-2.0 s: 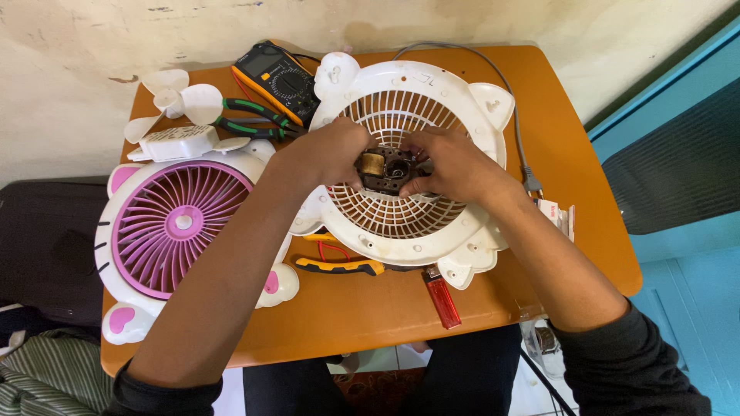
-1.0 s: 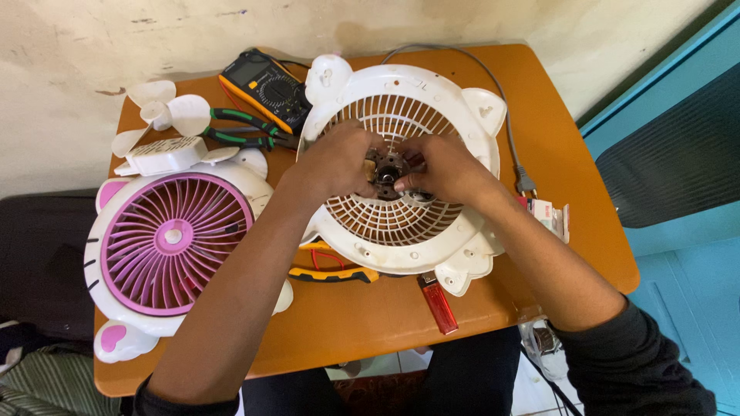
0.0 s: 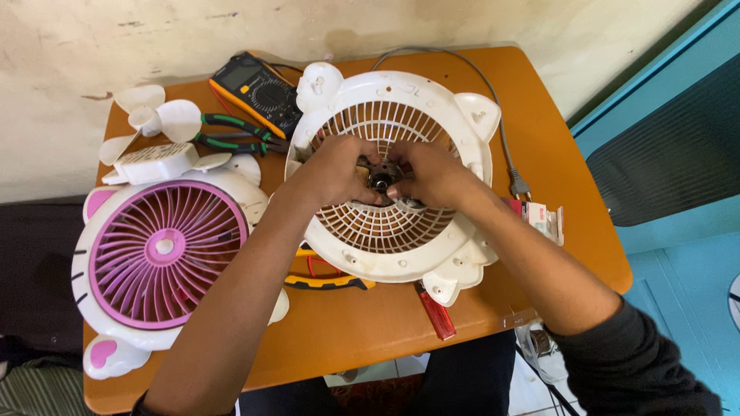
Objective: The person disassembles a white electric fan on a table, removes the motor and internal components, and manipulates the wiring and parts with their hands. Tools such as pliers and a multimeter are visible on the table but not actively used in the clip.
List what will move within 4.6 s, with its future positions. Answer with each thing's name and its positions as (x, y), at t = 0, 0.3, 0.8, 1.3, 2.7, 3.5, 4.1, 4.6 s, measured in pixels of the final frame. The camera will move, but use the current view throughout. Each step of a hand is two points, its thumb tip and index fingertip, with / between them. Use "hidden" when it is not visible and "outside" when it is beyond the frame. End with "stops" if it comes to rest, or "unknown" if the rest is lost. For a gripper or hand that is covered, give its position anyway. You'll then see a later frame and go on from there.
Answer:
white fan rear grille housing: (387, 177) (392, 175) (391, 177) (392, 177) (397, 178) (393, 169) (401, 171) (406, 175)
fan motor with copper coil: (379, 179) (382, 179) (380, 179) (382, 178) (382, 178) (382, 168) (393, 158) (399, 158)
left hand: (376, 205)/(375, 164) (381, 205)/(382, 168) (379, 203)/(381, 166) (379, 206)/(379, 169) (357, 194)/(383, 148) (327, 211)/(276, 165) (330, 190)/(321, 133) (337, 190)/(321, 123)
right hand: (392, 195)/(391, 162) (396, 169)/(397, 163) (396, 173)/(403, 166) (398, 201)/(401, 169) (414, 155)/(406, 143) (416, 170)/(417, 134) (410, 180)/(415, 142) (396, 187)/(428, 138)

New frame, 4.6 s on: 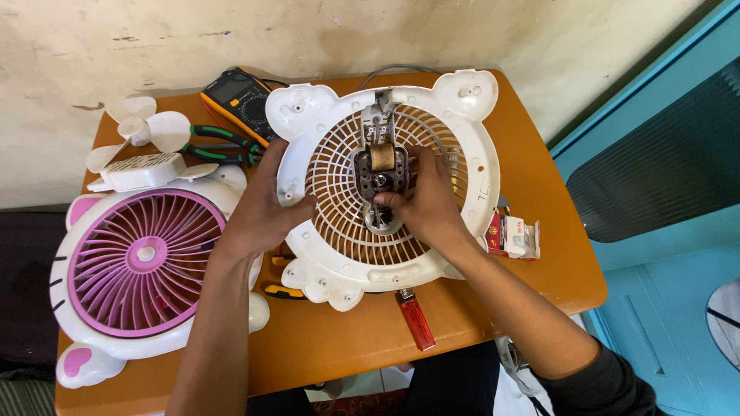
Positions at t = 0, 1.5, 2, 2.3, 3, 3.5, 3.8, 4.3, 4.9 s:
white fan rear grille housing: (387, 187) (385, 185) (383, 184) (384, 185) (382, 189) (380, 186) (380, 192) (379, 196) (376, 201)
fan motor with copper coil: (382, 171) (380, 170) (380, 170) (379, 171) (379, 176) (375, 176) (376, 182) (375, 191) (377, 191)
left hand: (320, 201)/(306, 137) (319, 202)/(306, 139) (316, 203)/(299, 140) (317, 202)/(301, 142) (312, 201)/(302, 142) (314, 198)/(304, 140) (312, 197)/(305, 147) (300, 188)/(256, 139) (351, 231)/(381, 202)
right hand: (379, 199)/(409, 152) (370, 198)/(405, 148) (363, 203)/(407, 145) (363, 201)/(406, 145) (390, 190)/(408, 154) (497, 152)/(454, 143) (480, 165)/(455, 157) (474, 175)/(455, 163) (473, 179)/(452, 162)

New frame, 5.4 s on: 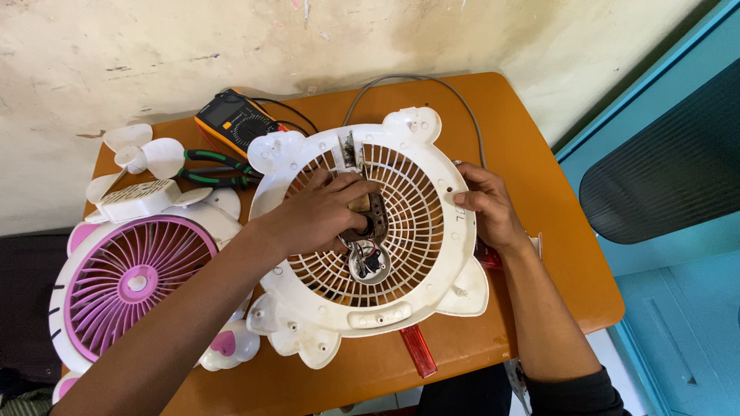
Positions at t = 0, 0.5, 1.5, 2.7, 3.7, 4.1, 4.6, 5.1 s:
left hand: (338, 256)/(364, 233) (340, 271)/(362, 225) (349, 229)/(371, 202) (353, 240)/(360, 212) (352, 244)/(368, 202) (356, 248)/(371, 218) (334, 225)/(362, 219) (356, 252)/(348, 242)
right hand: (464, 202)/(440, 183) (463, 205)/(441, 187) (460, 204)/(441, 187) (467, 211)/(449, 156) (465, 222)/(449, 150) (469, 219)/(443, 155) stops

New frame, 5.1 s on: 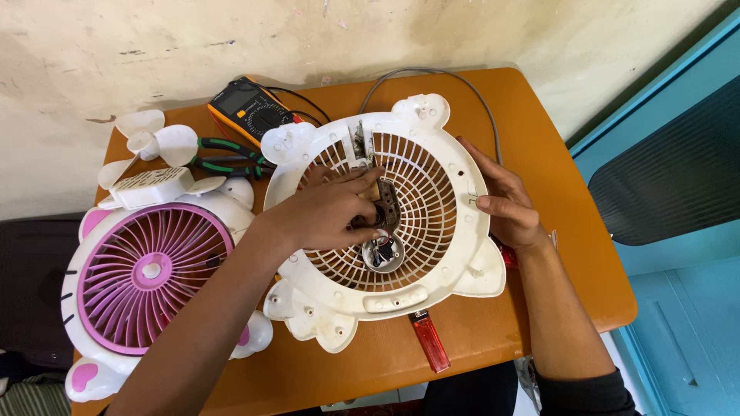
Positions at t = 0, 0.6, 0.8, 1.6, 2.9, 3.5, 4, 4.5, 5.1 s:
left hand: (370, 241)/(362, 232) (380, 219)/(384, 208) (377, 232)/(385, 212) (378, 235)/(383, 194) (364, 236)/(383, 193) (353, 222)/(373, 194) (359, 216)/(372, 192) (336, 211)/(329, 196) (357, 263)/(356, 198)
right hand: (485, 210)/(459, 145) (483, 212)/(458, 146) (483, 214)/(458, 149) (487, 214)/(461, 149) (488, 215)/(463, 150) (486, 216)/(459, 150) (510, 170)/(458, 147) (513, 150)/(486, 151) (490, 149)/(486, 136)

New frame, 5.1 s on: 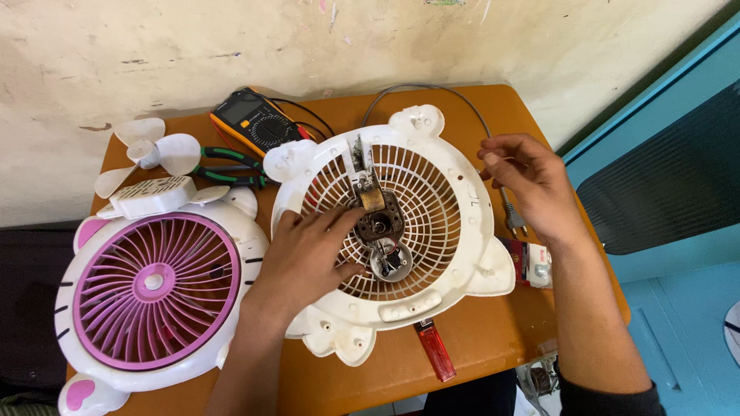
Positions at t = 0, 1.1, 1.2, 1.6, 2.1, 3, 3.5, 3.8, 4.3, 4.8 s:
white fan rear grille housing: (380, 223) (389, 218) (388, 216) (387, 216) (389, 214) (390, 218) (397, 228) (392, 222) (395, 216) (395, 216)
fan motor with copper coil: (377, 215) (376, 200) (376, 198) (374, 201) (374, 202) (376, 205) (382, 217) (377, 215) (383, 208) (383, 208)
left hand: (360, 269)/(360, 205) (306, 216)/(267, 182) (306, 218)/(260, 182) (304, 220)/(257, 182) (301, 219)/(257, 181) (304, 217)/(260, 186) (301, 220)/(271, 186) (301, 219)/(263, 190) (297, 243)/(293, 220) (301, 355)/(294, 356)
right hand: (489, 159)/(485, 146) (479, 202)/(457, 180) (485, 204)/(460, 184) (486, 206)/(461, 190) (487, 205)/(463, 187) (493, 201)/(463, 176) (485, 173)/(460, 173) (494, 147)/(481, 134) (435, 229)/(424, 206) (316, 400)/(336, 382)

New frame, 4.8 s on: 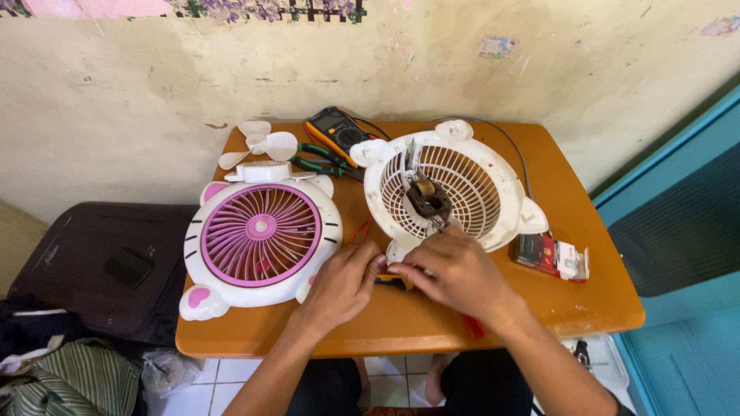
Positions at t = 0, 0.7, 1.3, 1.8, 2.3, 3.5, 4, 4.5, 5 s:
small black motor bracket: (580, 352) (580, 352) (580, 352) (576, 350) (574, 349) (528, 292) (444, 194) (430, 211) (430, 213)
left hand: (380, 260)/(374, 262) (466, 331)/(473, 308) (561, 362)/(570, 349) (590, 373)/(583, 347) (591, 369)/(574, 345) (547, 302)/(551, 273) (443, 199)/(439, 190) (419, 194)/(432, 192) (421, 198)/(430, 195)
right hand: (396, 273)/(409, 265) (483, 337)/(478, 322) (630, 367)/(630, 355) (591, 361)/(609, 361) (587, 361)/(606, 362) (568, 291)/(555, 271) (459, 201)/(448, 180) (452, 203)/(440, 187) (454, 205)/(444, 190)

